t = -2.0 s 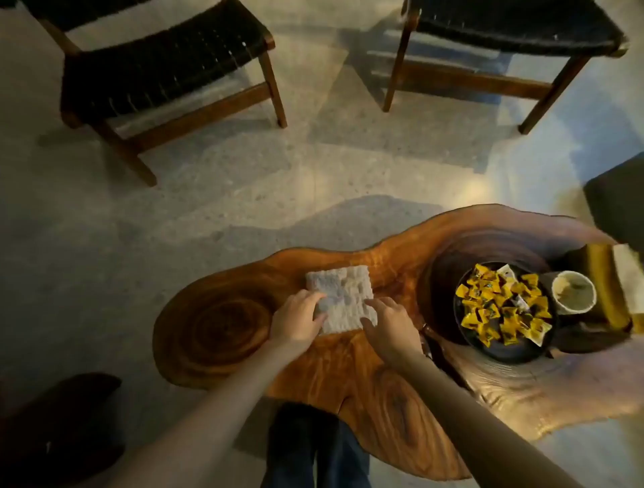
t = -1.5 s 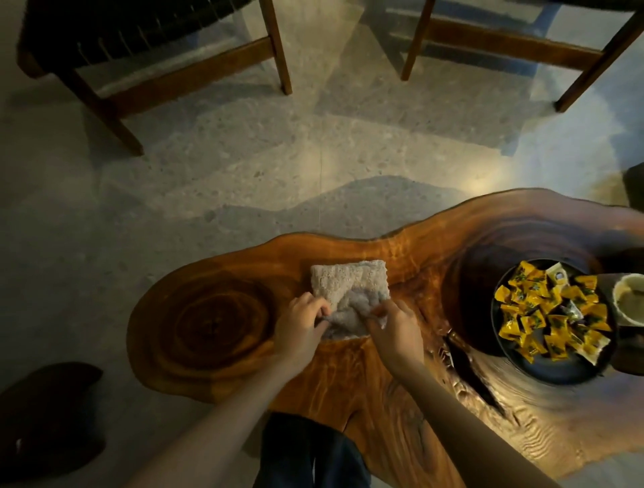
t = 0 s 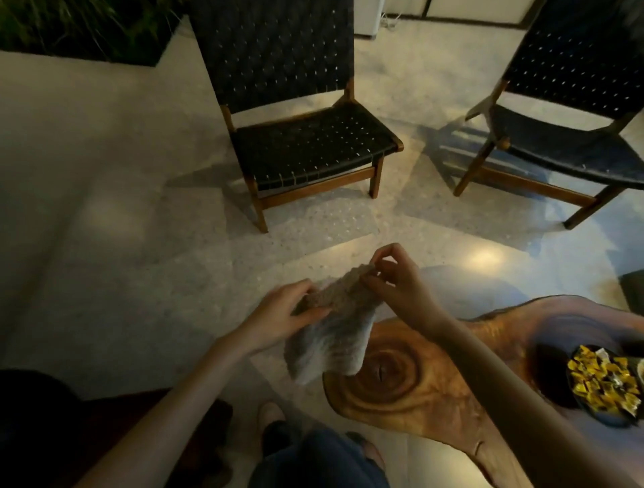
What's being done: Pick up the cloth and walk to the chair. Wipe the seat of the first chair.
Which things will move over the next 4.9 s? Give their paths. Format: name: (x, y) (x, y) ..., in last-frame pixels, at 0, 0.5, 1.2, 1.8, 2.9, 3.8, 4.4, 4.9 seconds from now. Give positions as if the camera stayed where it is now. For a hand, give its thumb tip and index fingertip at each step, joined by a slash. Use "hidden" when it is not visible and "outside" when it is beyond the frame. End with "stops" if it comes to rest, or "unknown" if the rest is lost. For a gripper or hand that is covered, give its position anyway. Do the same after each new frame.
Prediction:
beige fluffy cloth: (333, 327) (314, 200) (438, 73) (543, 64) (601, 72) (534, 140) (533, 141) (528, 128)
left hand: (331, 310)/(326, 303) (278, 194)/(277, 189) (400, 58)/(401, 52) (513, 41)/(516, 37) (564, 71)/(572, 66) (522, 120)/(516, 116) (517, 126)/(514, 119) (513, 121)/(512, 111)
right hand: (367, 277)/(372, 264) (363, 167)/(360, 158) (495, 64)/(494, 54) (599, 68)/(595, 66) (640, 90)/(641, 83) (571, 139)/(570, 141) (559, 144)/(568, 153) (533, 117)/(532, 122)

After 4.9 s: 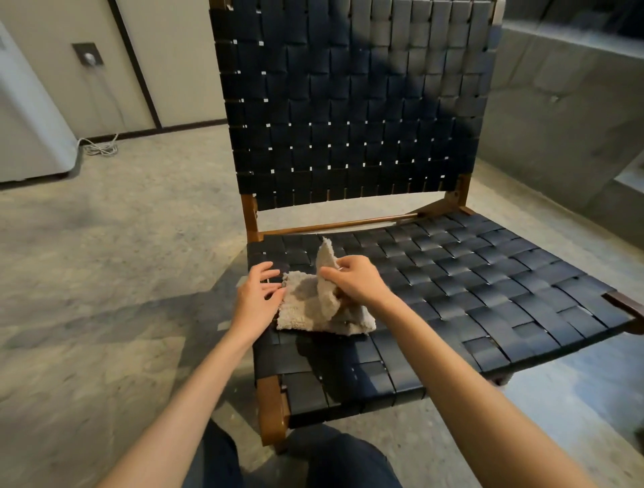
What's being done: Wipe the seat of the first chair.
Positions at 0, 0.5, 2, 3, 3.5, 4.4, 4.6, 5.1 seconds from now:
beige fluffy cloth: (324, 300) (311, 306) (275, 262) (330, 362) (311, 272) (330, 253) (338, 275) (378, 342)
left hand: (285, 288)/(274, 262) (257, 300)/(249, 280) (252, 291)/(247, 279) (277, 291)/(271, 271) (275, 275)/(268, 256) (294, 261)/(287, 245) (295, 267)/(289, 251) (311, 288)/(305, 271)
right hand: (320, 270)/(325, 281) (282, 314)/(287, 284) (259, 261)/(256, 248) (318, 375)/(307, 337) (292, 269)/(295, 251) (314, 251)/(314, 239) (321, 277)/(318, 261) (358, 349)/(344, 322)

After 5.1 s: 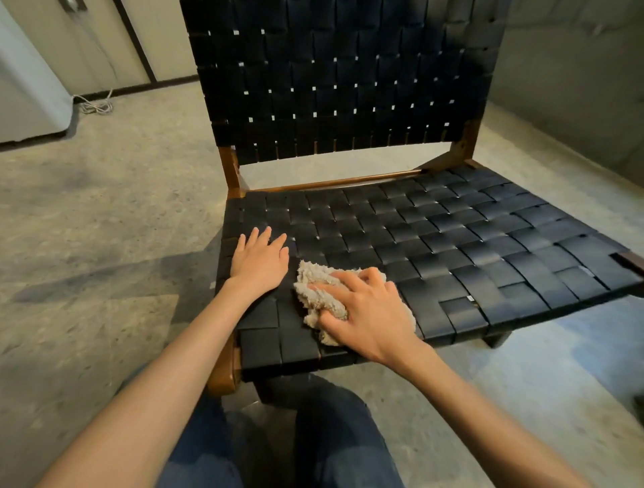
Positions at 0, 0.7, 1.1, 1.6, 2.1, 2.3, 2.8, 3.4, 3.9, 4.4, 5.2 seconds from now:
beige fluffy cloth: (345, 301) (360, 244) (338, 199) (358, 197) (394, 257) (415, 285) (450, 264) (396, 191) (414, 196) (477, 260) (472, 210)
left hand: (285, 245)/(281, 228) (313, 234)/(309, 216) (316, 219)/(311, 201) (326, 215)/(322, 198) (338, 232)/(338, 217) (352, 241)/(352, 226) (375, 237)/(369, 219) (381, 217)/(370, 199) (384, 214)/(369, 196) (410, 232)/(395, 214) (436, 219)/(424, 201)
right hand: (321, 307)/(312, 280) (338, 240)/(338, 223) (319, 196)/(322, 185) (341, 193)/(343, 179) (374, 255)/(370, 243) (389, 282)/(387, 269) (422, 260)/(420, 238) (377, 191)/(378, 179) (396, 195)/(396, 183) (452, 255)/(451, 244) (447, 206)/(450, 190)

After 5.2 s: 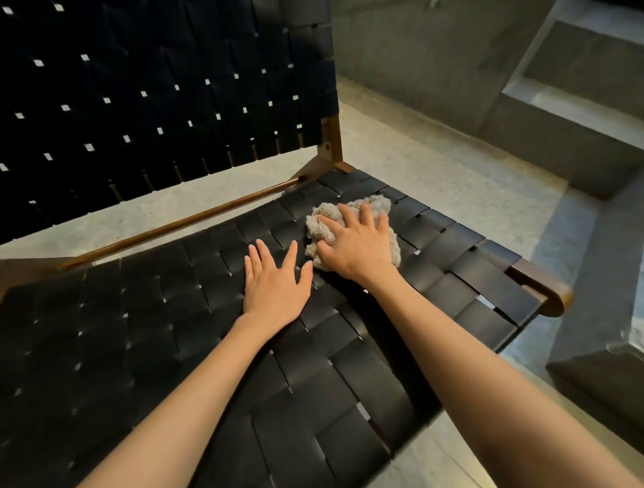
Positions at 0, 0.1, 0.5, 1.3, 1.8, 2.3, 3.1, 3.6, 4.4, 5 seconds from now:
beige fluffy cloth: (351, 233) (333, 217) (326, 189) (443, 239) (433, 326) (471, 278) (382, 266) (388, 233) (364, 214) (295, 231)
left hand: (308, 261)/(290, 236) (310, 255)/(290, 230) (315, 248)/(294, 218) (361, 282)/(341, 251) (326, 334)/(326, 299) (276, 352)/(275, 313) (273, 307)/(269, 276) (249, 284)/(243, 257) (236, 257)/(233, 232) (233, 254)/(226, 229)
right hand: (319, 237)/(320, 212) (305, 222)/(305, 199) (302, 189)/(308, 176) (421, 242)/(431, 214) (417, 338)/(406, 300) (434, 281)/(440, 249) (346, 273)/(340, 249) (350, 241)/(358, 215) (330, 216)/(337, 196) (266, 246)/(257, 220)

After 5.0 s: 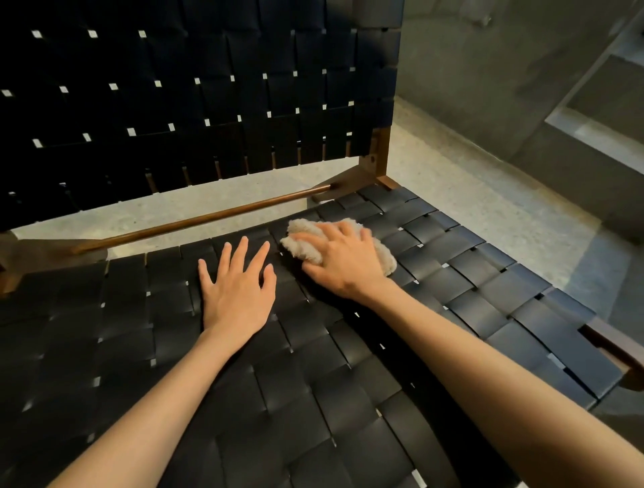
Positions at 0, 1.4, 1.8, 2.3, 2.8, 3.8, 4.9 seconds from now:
beige fluffy cloth: (335, 247) (71, 282) (234, 266) (26, 328) (180, 315) (125, 376) (196, 399)
left hand: (268, 264)/(262, 235) (6, 365)/outside (14, 360)/outside outside outside outside outside
right hand: (303, 260)/(296, 229) (2, 291)/(28, 266) (193, 272)/(214, 243) outside (135, 330)/(162, 288) (57, 400)/(96, 343) (134, 432)/(179, 367)

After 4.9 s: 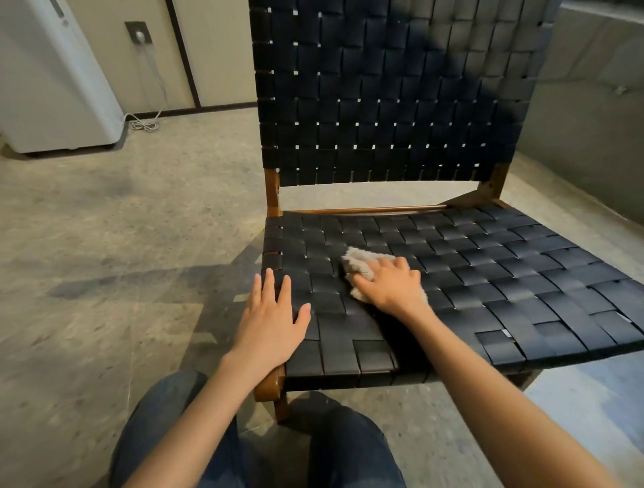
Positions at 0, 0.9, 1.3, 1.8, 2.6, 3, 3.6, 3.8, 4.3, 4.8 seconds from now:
beige fluffy cloth: (378, 276) (319, 303) (396, 311) (407, 332) (342, 355) (432, 351) (352, 380) (284, 384) (317, 368) (484, 352)
left hand: (306, 300)/(285, 268) (282, 324)/(260, 289) (300, 341)/(288, 302) (299, 349)/(295, 324) (281, 337)/(295, 310) (279, 338)/(296, 311) (267, 347)/(270, 315) (242, 382)/(243, 352) (250, 352)/(256, 317) (432, 335)/(422, 305)
right hand: (355, 276)/(367, 263) (292, 305)/(297, 284) (362, 304)/(372, 281) (377, 325)/(386, 304) (310, 368)/(317, 338) (400, 356)/(409, 347) (326, 424)/(318, 382) (239, 439)/(236, 367) (290, 380)/(287, 355) (469, 349)/(471, 335)

